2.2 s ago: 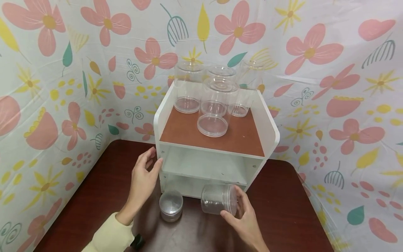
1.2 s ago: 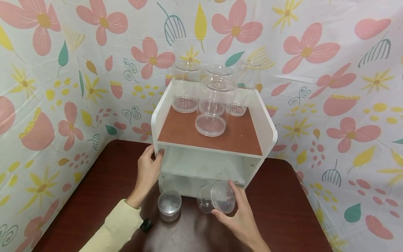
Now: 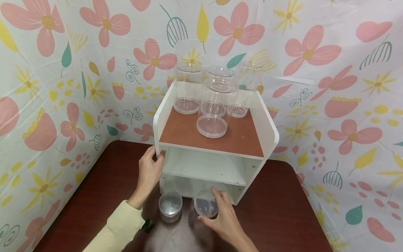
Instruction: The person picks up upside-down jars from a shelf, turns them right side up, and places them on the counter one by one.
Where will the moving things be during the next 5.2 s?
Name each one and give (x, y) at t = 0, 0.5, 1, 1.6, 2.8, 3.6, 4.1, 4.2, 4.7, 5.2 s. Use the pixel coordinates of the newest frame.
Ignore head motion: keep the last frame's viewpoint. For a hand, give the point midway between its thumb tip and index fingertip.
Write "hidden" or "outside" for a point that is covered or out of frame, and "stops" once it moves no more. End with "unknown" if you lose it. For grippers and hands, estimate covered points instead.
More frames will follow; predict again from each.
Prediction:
small clear plastic jar: (204, 207) (199, 210) (196, 211) (193, 212) stops
right hand: (211, 202) (205, 205) (202, 206) (200, 207) (201, 207) (233, 183) (259, 155) (262, 148) (257, 117) (240, 101)

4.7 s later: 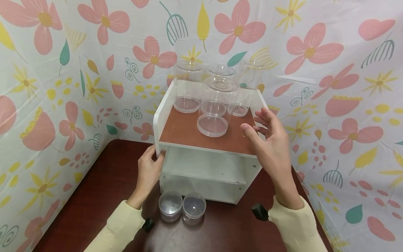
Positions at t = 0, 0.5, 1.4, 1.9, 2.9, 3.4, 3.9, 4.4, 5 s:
large clear plastic jar: (217, 107) (217, 107) (217, 107) (218, 107) (251, 124) (267, 142) (265, 162) (246, 183) (225, 194)
right hand: (258, 116) (241, 100) (228, 90) (230, 91) (275, 110) (295, 131) (296, 151) (275, 173) (250, 184)

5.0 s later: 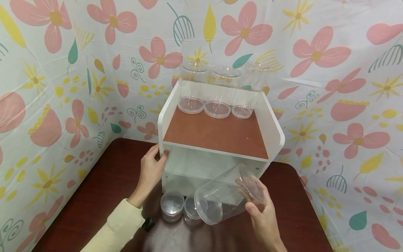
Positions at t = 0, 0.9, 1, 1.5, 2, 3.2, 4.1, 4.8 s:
large clear plastic jar: (228, 195) (224, 195) (223, 194) (220, 195) (217, 195) (198, 194) (180, 197) (167, 210)
left hand: (174, 147) (178, 174) (184, 180) (200, 201) (206, 205) (182, 193) (170, 191) (167, 200)
right hand: (254, 186) (248, 187) (248, 188) (245, 189) (243, 190) (275, 175) (267, 164) (266, 165)

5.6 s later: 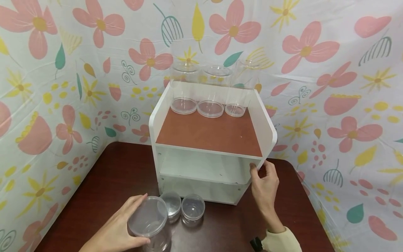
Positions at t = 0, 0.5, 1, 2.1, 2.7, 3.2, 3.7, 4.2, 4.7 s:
left hand: (158, 215) (159, 218) (160, 219) (159, 218) (155, 177) (148, 130) (158, 95) (169, 75) (174, 65)

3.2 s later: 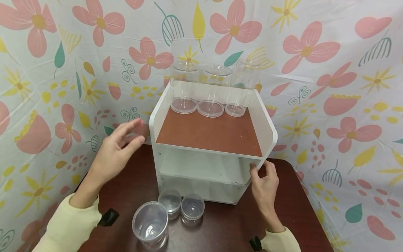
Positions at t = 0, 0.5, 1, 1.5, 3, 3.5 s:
left hand: (149, 129) (159, 95) (170, 74) (174, 64) (187, 67) (187, 66)

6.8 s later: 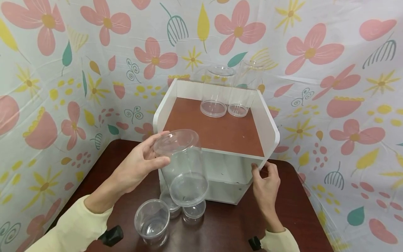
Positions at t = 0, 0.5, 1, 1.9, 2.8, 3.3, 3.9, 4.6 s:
large clear plastic jar: (183, 168) (191, 177) (196, 182) (196, 184) (197, 184) (198, 184) (204, 186) (220, 189)
left hand: (176, 145) (186, 154) (191, 160) (191, 163) (189, 163) (190, 164) (185, 165) (169, 163)
right hand: (262, 163) (262, 163) (262, 163) (251, 186) (211, 202) (213, 201) (221, 200) (242, 200)

